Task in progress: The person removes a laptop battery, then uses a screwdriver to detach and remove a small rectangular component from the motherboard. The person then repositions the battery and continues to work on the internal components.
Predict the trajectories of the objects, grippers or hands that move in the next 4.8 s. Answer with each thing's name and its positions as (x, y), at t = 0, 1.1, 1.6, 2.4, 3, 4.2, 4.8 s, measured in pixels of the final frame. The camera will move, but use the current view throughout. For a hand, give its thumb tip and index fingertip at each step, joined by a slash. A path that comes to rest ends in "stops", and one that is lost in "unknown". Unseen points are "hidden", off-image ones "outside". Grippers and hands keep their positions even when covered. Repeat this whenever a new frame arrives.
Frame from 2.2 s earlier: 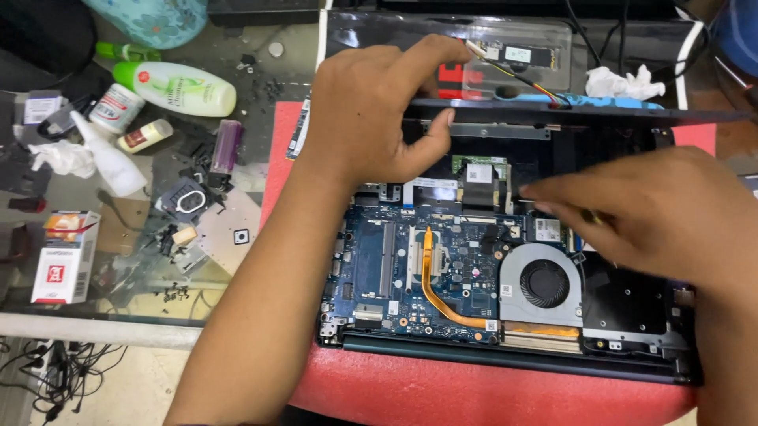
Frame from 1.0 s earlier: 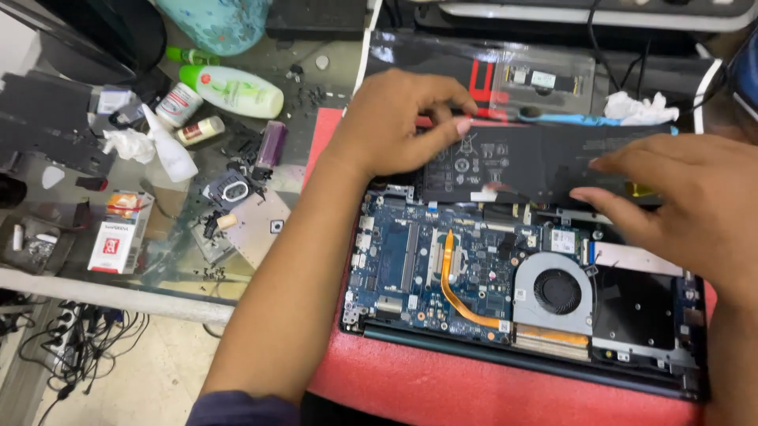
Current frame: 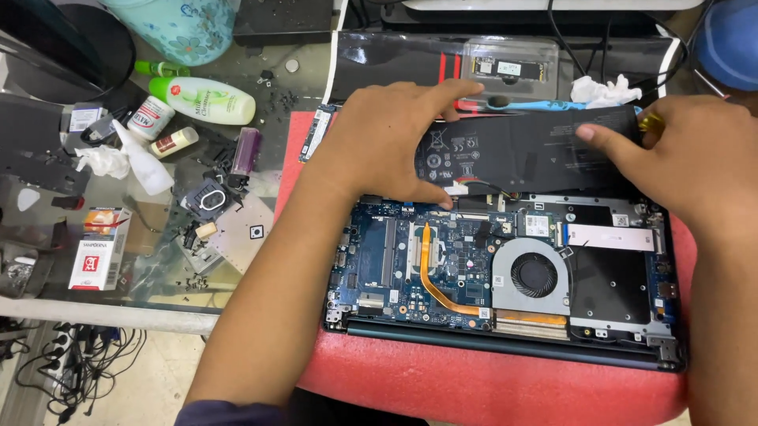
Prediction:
black laptop battery: (527, 153) (529, 158) (524, 161) (526, 163) (513, 162) stops
yellow-handled screwdriver: (649, 123) (661, 124) (657, 127) (663, 128) (655, 131) (643, 138) (636, 118)
left hand: (446, 209)/(478, 88) (439, 206)/(478, 90) (441, 183)/(466, 95) (442, 149)/(465, 93) (444, 151)/(466, 103) (432, 125)/(443, 112) (400, 93)/(426, 53)
right hand: (588, 127)/(653, 150) (599, 119)/(670, 154) (595, 127)/(663, 157) (591, 133)/(670, 159) (591, 139)/(662, 166) (630, 140)/(621, 138) (602, 116)/(602, 105)

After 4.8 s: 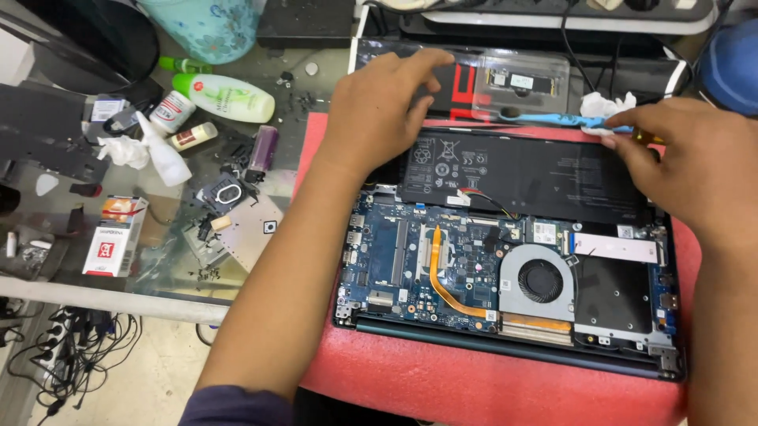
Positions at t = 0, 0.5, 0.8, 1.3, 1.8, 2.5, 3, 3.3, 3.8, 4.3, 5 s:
yellow-handled screwdriver: (643, 136) (677, 137) (670, 150) (534, 73) (538, 77) (535, 88) (541, 86) (530, 91) (561, 75) (487, 127) (448, 119)
M.2 SSD stick with white label: (522, 82) (522, 82) (522, 82) (522, 82) (504, 83) (510, 83) (510, 84) (508, 83) (516, 61) (428, 102) (405, 153)
left hand: (418, 101)/(446, 64) (407, 104)/(431, 72) (401, 102)/(423, 70) (402, 100)/(421, 71) (403, 100)/(421, 71) (416, 104)/(428, 73) (424, 104)/(437, 76) (427, 106)/(438, 73) (418, 88)/(430, 61) (409, 92)/(419, 37) (375, 37)/(393, 35)
right hand: (610, 133)/(611, 123) (613, 129)/(628, 97) (586, 136)/(594, 124) (513, 94)/(509, 70) (528, 96)/(529, 76) (526, 98)/(526, 77) (529, 95)/(529, 78) (527, 99)/(528, 89) (534, 70)/(531, 61) (447, 108)/(430, 98) (403, 146)/(402, 116)

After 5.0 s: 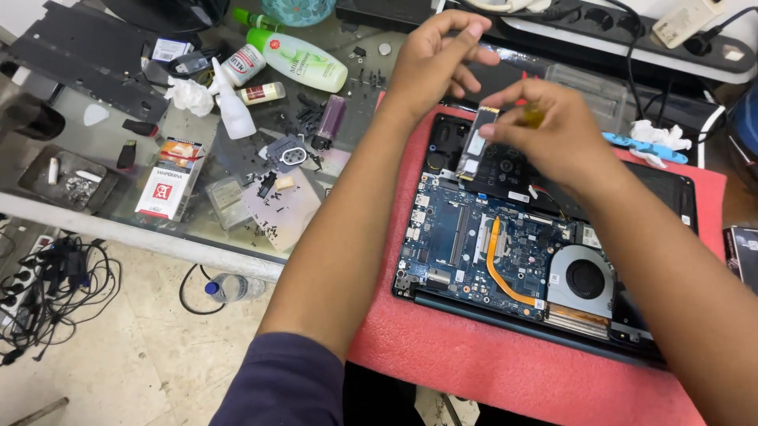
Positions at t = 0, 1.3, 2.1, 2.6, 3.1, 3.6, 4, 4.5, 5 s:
yellow-handled screwdriver: (531, 116) (510, 120) (503, 125) (501, 124) (498, 124) (501, 125) (497, 138) (512, 125) (501, 153)
M.2 SSD stick with white label: (477, 142) (461, 149) (459, 151) stops
left hand: (481, 27)/(490, 29) (480, 43)/(483, 46) (485, 76)/(484, 80) (497, 67)/(484, 82) (491, 55)/(489, 63) (491, 55)/(485, 63) (495, 55)/(480, 71) (451, 27)/(458, 34) (489, 63)/(481, 43)
right hand: (480, 134)/(485, 106) (466, 142)/(468, 121) (460, 161)/(461, 120) (458, 164)/(461, 124) (455, 166)/(460, 127) (456, 168)/(465, 127) (456, 168)/(463, 130) (472, 150)/(468, 114) (500, 159)/(467, 144)

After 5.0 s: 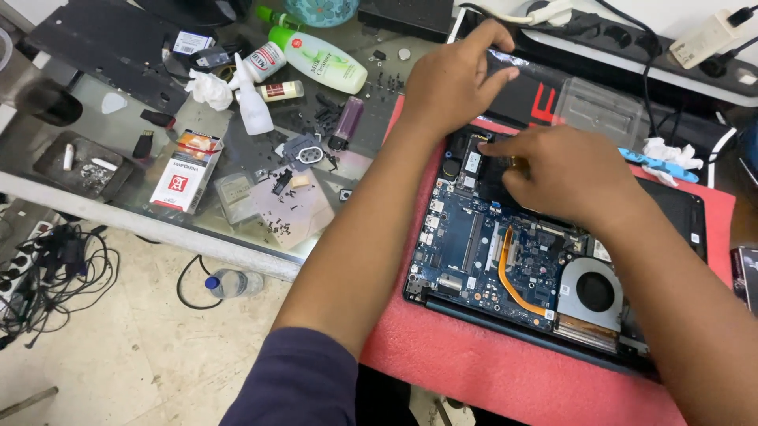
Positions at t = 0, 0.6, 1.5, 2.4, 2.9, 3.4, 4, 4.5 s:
yellow-handled screwdriver: (518, 162) (531, 105) (367, 79) (588, 54) (571, 74) (554, 66) (704, 168) (730, 211)
left hand: (511, 73)/(505, 52) (504, 84)/(504, 78) (524, 94)/(518, 81) (524, 95)/(519, 91) (528, 106)/(524, 91) (521, 104)/(518, 100) (537, 100)/(527, 97) (535, 95)/(525, 99)
right hand: (517, 168)/(483, 151) (479, 123)/(475, 116) (376, 86)/(385, 88) (536, 58)/(543, 55) (530, 80)/(532, 77) (503, 79)/(507, 65) (623, 163)/(643, 138) (651, 201)/(673, 179)

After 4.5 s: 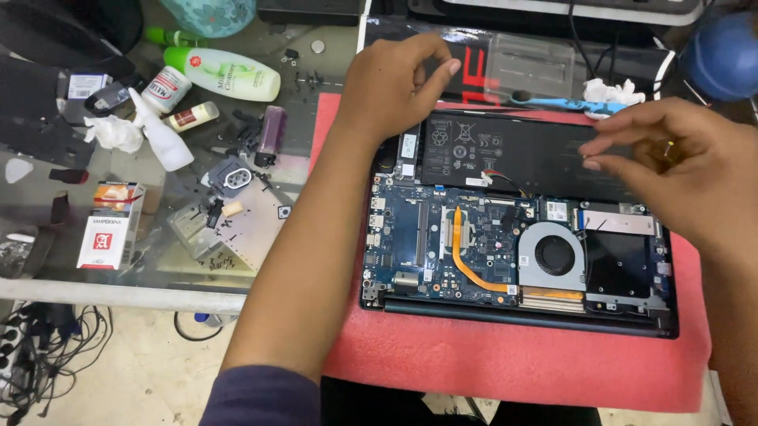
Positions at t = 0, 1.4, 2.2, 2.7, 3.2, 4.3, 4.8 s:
yellow-handled screwdriver: (666, 150) (286, 94) hidden hidden hidden (632, 172) (625, 179)
left hand: (450, 66)/(443, 72) (459, 88)/(449, 84) (445, 88)/(441, 90) (449, 97)/(445, 88) (452, 97)/(446, 79) (449, 96)/(445, 85) (452, 96)/(446, 87)
right hand: (589, 155)/(605, 128) (300, 101)/(288, 103) unknown

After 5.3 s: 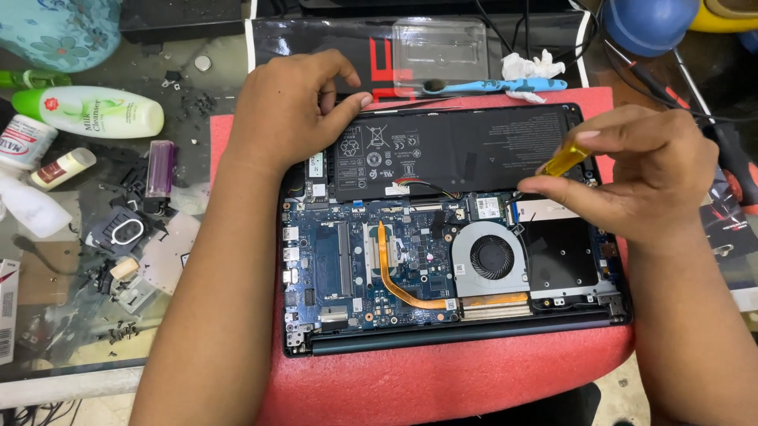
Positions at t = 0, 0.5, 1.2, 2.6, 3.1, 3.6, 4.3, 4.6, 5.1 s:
yellow-handled screwdriver: (561, 161) (555, 137) (558, 147) (565, 145) (557, 156) (547, 155) (557, 150) stops
left hand: (359, 101)/(350, 89) (360, 101)/(350, 88) (360, 101)/(352, 88) (359, 101)/(351, 90) (360, 100)/(351, 89) (361, 99)/(352, 89) (362, 92)/(354, 87) (386, 105)/(383, 103) (378, 106)/(376, 103)
right hand: (523, 195)/(598, 139) (524, 153)/(589, 108) (524, 167)/(592, 120) (521, 180)/(613, 131) (523, 186)/(592, 143) (539, 178)/(578, 133) (546, 174)/(584, 126) (547, 170)/(591, 127) (543, 176)/(578, 126)

